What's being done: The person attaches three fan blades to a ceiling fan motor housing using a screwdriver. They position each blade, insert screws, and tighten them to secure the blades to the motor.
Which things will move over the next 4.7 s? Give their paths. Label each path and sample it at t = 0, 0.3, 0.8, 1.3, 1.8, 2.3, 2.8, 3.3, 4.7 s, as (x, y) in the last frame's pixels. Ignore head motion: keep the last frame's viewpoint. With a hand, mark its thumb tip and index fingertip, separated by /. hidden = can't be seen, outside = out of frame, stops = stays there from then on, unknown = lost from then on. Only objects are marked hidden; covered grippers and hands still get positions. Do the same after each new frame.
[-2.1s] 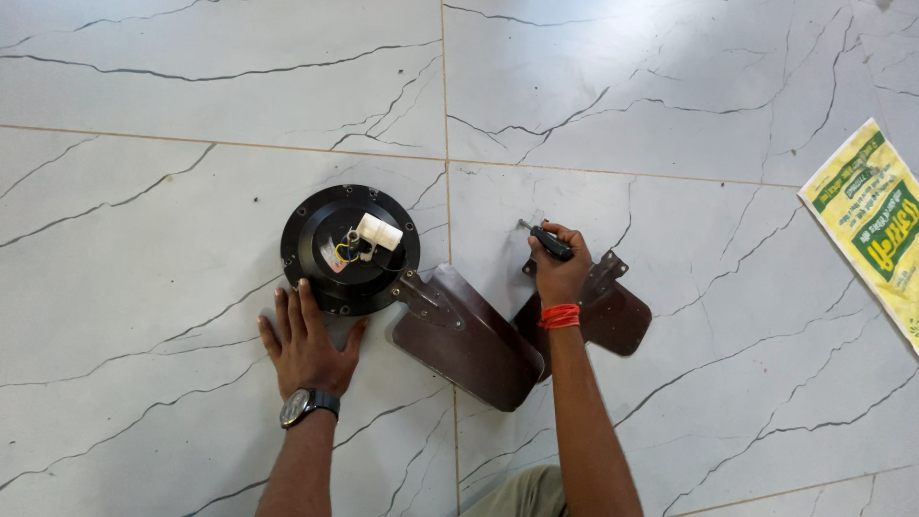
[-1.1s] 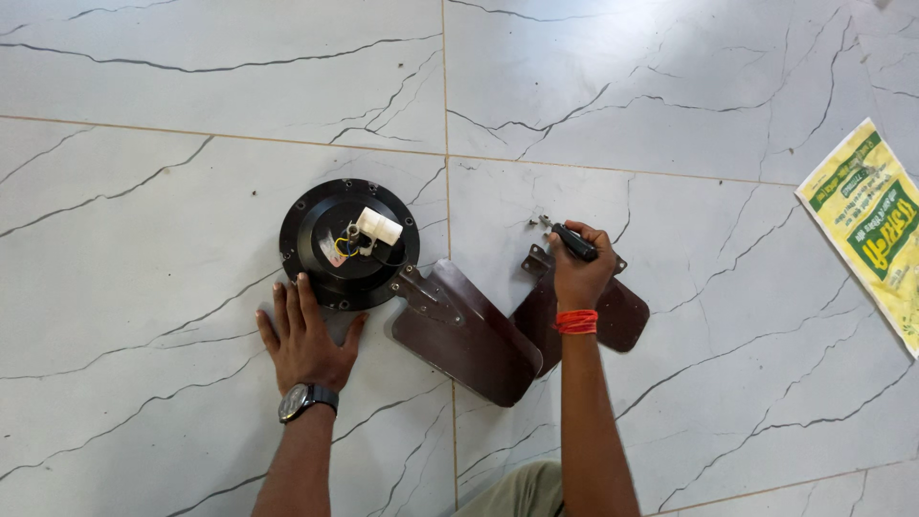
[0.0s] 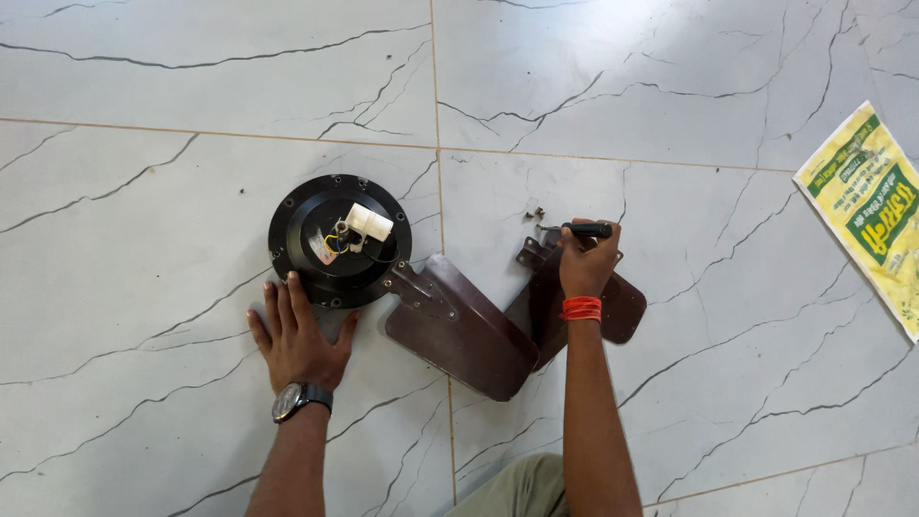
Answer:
black-handled screwdriver: (582, 228) (580, 228) (584, 228) (608, 233) (623, 237) (659, 237) (678, 240) (682, 241) (585, 235)
dark brown fan blade: (543, 303) (543, 303) (543, 303) (543, 303) (543, 303) (543, 303) (543, 303) (570, 268) (293, 389)
small metal screw: (540, 228) (537, 227) (540, 225) (551, 225) (558, 221) (593, 221) (611, 216) (615, 213) (508, 227)
left hand: (356, 316)/(289, 272) (358, 315)/(290, 273) (356, 316)/(289, 273) (355, 316)/(287, 274) (321, 311)/(252, 286) (538, 297)/(527, 276) (530, 287)/(516, 283) (543, 261)/(536, 254) (243, 379)/(260, 373)
right hand: (563, 227)/(588, 225) (563, 227)/(587, 226) (564, 225)/(588, 225) (590, 229)/(617, 229) (608, 231)/(638, 231) (643, 232)/(670, 233) (665, 234)/(688, 238) (672, 234)/(698, 237) (577, 231)/(595, 230)

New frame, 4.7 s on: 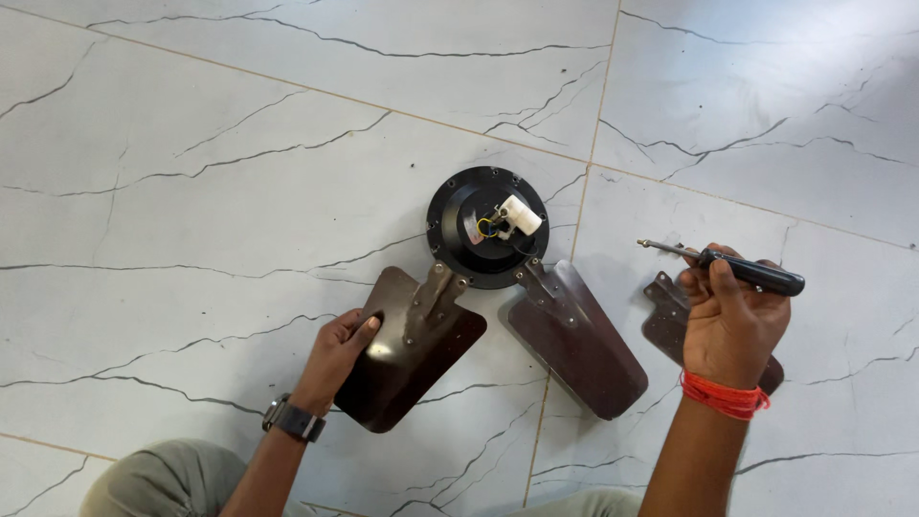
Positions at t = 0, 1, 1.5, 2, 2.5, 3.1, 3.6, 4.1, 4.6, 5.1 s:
black-handled screwdriver: (729, 267) (708, 263) (688, 251) (629, 253) (565, 284) (557, 291) (555, 289) (552, 290) (543, 295) (543, 294)
dark brown fan blade: (577, 339) (605, 290) (594, 257) (604, 256) (568, 233) stops
dark brown fan blade: (408, 346) (447, 332) (436, 341) (439, 347) (436, 364) (429, 369) (431, 367) (437, 368) (432, 370) (425, 373)
small metal screw: (642, 243) (624, 242) (605, 234) (545, 249) (495, 280) (491, 289) (489, 288) (487, 285) stops
left hand: (376, 320)/(388, 322) (438, 296)/(414, 256) (418, 316)/(391, 295) (413, 307)/(392, 296) (446, 319)/(416, 232) (433, 321)/(428, 243) (437, 316)/(432, 248) stops
right hand: (721, 261)/(743, 264) (697, 260)/(723, 260) (678, 247)/(702, 245) (621, 256)/(645, 240) (560, 285)/(574, 268) (550, 294)/(568, 279) (550, 292)/(567, 277) (544, 293)/(564, 281) (534, 298)/(555, 287) (532, 296)/(555, 287)

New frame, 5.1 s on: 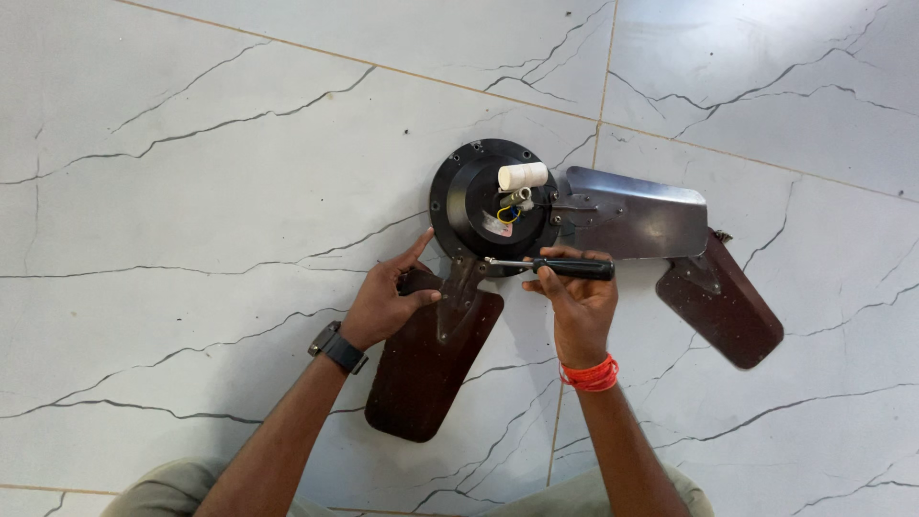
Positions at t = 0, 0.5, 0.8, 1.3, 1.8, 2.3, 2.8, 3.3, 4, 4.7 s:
black-handled screwdriver: (557, 266) (553, 270) (554, 269) (553, 269) (549, 270) (543, 270) (547, 270) (548, 276) (533, 278) (510, 270)
small metal screw: (490, 260) (485, 268) (485, 268) (486, 270) (487, 271) (482, 270) (484, 270) (486, 269) (483, 269) (479, 275)
right hand: (546, 269)/(570, 257) (542, 273)/(564, 259) (543, 272)/(566, 259) (540, 272)/(562, 259) (537, 273)/(559, 261) (528, 273)/(550, 261) (533, 272)/(557, 262) (528, 280)/(556, 264) (510, 282)/(568, 252) (508, 283)/(512, 246)

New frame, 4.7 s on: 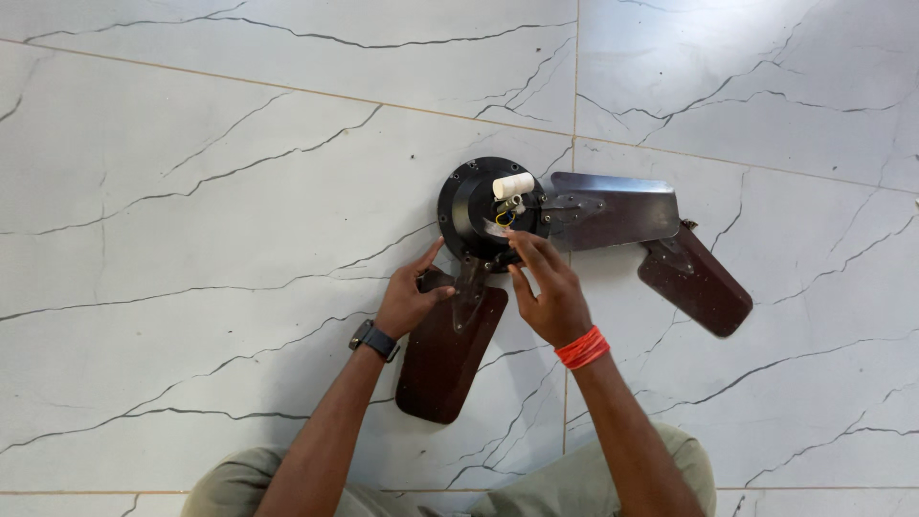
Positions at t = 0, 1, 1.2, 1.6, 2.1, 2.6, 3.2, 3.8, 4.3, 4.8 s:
black-handled screwdriver: (513, 258) (509, 265) (508, 266) (518, 264) (515, 279) (551, 275) (635, 293) (636, 298) (740, 274) (753, 244)
left hand: (453, 293)/(441, 233) (450, 296)/(438, 234) (450, 295)/(439, 234) (451, 295)/(438, 235) (452, 295)/(439, 235) (452, 294)/(438, 233) (446, 280)/(432, 234) (557, 335)/(558, 299) (574, 328)/(562, 287) (575, 333)/(564, 289)
right hand: (511, 270)/(513, 238) (498, 275)/(519, 243) (486, 269)/(512, 251) (490, 265)/(511, 254) (480, 268)/(509, 281) (547, 250)/(537, 263) (617, 271)/(624, 292) (628, 271)/(630, 288) (729, 242)/(722, 250) (741, 220)/(741, 231)

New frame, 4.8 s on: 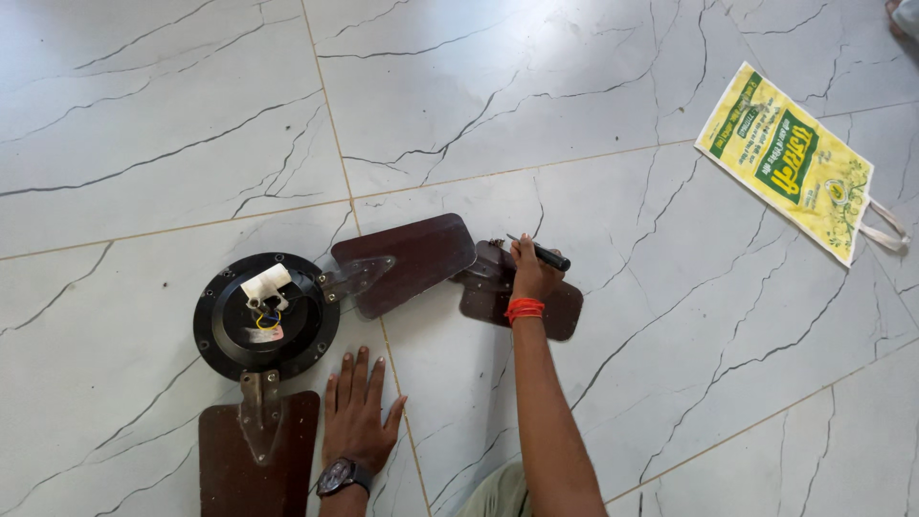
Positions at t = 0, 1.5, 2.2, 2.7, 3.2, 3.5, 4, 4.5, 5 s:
black-handled screwdriver: (544, 254) (543, 255) (508, 263) (473, 289) (418, 312) (385, 319) (336, 340) (316, 351) (306, 357)
small metal screw: hidden (494, 240) (448, 247) (408, 274) (351, 300) (314, 308) (267, 331) (249, 350) (237, 358)
left hand: (403, 399)/(380, 357) (401, 393)/(379, 354) (392, 390)/(372, 351) (166, 415)/(137, 384) (180, 408)/(161, 381) (201, 394)/(178, 358) (228, 397)/(186, 336) (218, 393)/(176, 332) (225, 390)/(188, 335)
right hand: (527, 235)/(531, 244) (522, 237)/(523, 244) (486, 246)/(487, 249) (449, 271)/(451, 276) (393, 298)/(395, 297) (362, 306)/(363, 309) (315, 325)/(315, 329) (296, 341)/(294, 344) (286, 348)/(291, 357)

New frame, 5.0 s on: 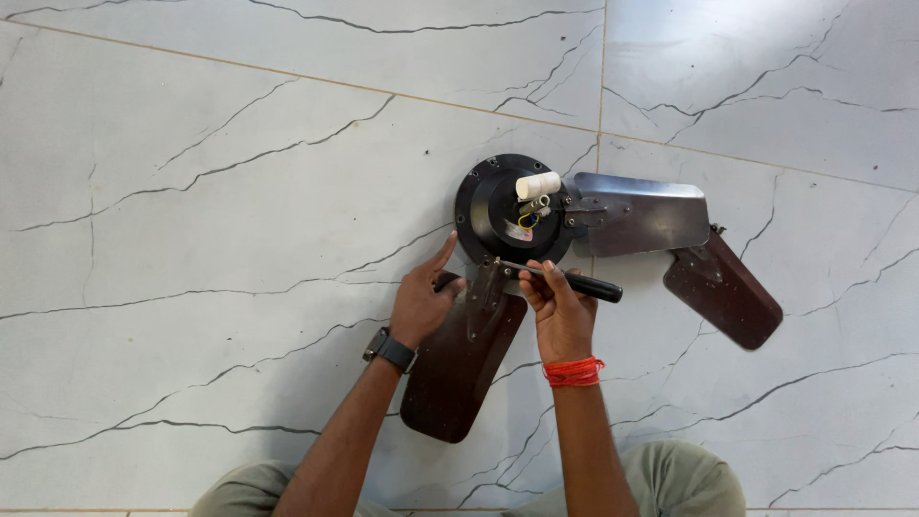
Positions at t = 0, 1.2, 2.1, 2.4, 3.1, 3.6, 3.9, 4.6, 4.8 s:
black-handled screwdriver: (569, 280) (552, 279) (552, 278) (549, 277) (541, 273) (534, 277) (534, 285) (551, 246) (547, 244)
right hand: (552, 266)/(554, 275) (535, 267)/(534, 272) (535, 264)/(533, 268) (529, 264)/(528, 266) (521, 260)/(533, 275) (510, 265)/(524, 273) (511, 273)/(522, 275) (521, 251)/(531, 249) (519, 251)/(535, 246)

